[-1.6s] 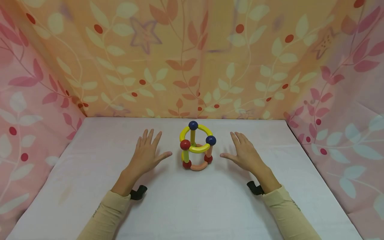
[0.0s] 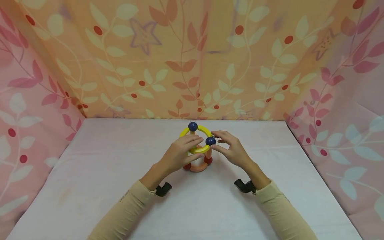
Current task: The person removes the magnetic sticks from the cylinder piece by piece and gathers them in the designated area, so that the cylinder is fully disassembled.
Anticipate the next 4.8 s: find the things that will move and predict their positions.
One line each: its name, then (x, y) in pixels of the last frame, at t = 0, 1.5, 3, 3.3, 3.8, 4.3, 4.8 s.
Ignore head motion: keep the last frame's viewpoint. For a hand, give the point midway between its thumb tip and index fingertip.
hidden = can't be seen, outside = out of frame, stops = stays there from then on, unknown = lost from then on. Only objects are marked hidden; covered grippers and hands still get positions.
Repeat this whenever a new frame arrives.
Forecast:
yellow curved magnetic stick: (199, 151) (202, 151) (193, 155) stops
left hand: (202, 150) (203, 154) (202, 154) (199, 151) (176, 139) (181, 152) (187, 155)
right hand: (211, 140) (209, 141) (210, 139) (210, 140) (215, 141) (208, 148) (207, 150)

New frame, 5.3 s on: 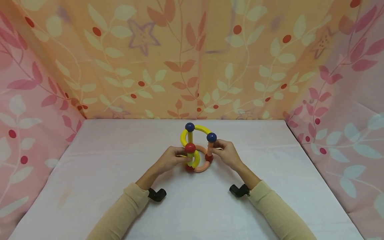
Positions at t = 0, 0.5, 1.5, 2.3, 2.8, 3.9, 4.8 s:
yellow curved magnetic stick: (197, 159) (207, 158) (211, 157) stops
yellow curved magnetic stick: (183, 137) (187, 142) (189, 144) (186, 138) stops
red magnetic ball: (190, 148) (200, 149) (204, 150) stops
left hand: (192, 158) (200, 160) (204, 156) (195, 158) (175, 143) (206, 150) (206, 150)
right hand: (208, 148) (210, 142) (210, 139) (211, 138) (217, 141) (208, 152) (208, 153)

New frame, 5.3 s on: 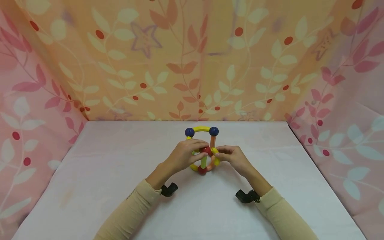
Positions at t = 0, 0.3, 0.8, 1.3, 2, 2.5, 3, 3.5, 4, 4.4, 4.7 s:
yellow curved magnetic stick: (216, 156) (220, 156) (221, 154) (230, 144) (235, 131) (236, 132) (236, 133) (239, 135) stops
right hand: (214, 152) (218, 153) (219, 151) (229, 142) (234, 132) (237, 132) (237, 134) (234, 133) (232, 136) (227, 142) (220, 146)

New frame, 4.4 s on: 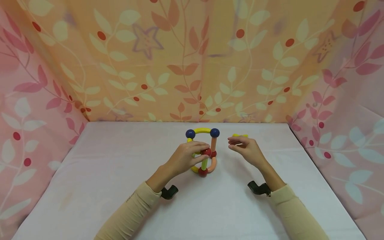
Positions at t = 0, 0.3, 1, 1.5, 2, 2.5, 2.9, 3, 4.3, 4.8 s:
yellow curved magnetic stick: (190, 141) (190, 141) (190, 141) (190, 141) (193, 148) (193, 148) (192, 149) (193, 149) (186, 142) (186, 142)
left hand: (208, 155) (208, 154) (197, 145) (185, 141) (191, 145) (192, 145) (193, 147) (193, 148) (187, 145) (187, 145)
right hand: (228, 143) (220, 147) (206, 151) stops

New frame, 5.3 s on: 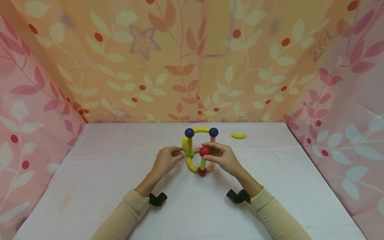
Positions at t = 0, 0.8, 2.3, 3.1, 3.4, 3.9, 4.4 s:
red magnetic ball: (205, 151) (205, 151) (207, 149) (208, 149) (212, 145) (226, 140) (241, 135)
left hand: (183, 153) (200, 159) (206, 161) stops
right hand: (202, 151) (203, 151) (205, 148) (205, 148) (210, 144) (225, 139) (239, 134)

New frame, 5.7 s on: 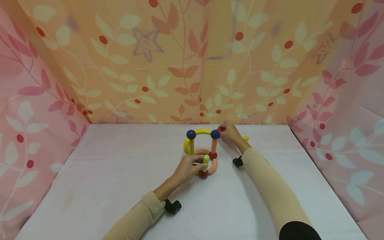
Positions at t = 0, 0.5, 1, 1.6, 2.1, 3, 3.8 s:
right hand: (219, 130) (218, 131) (217, 132) (219, 128) (226, 126) (221, 148) (207, 160)

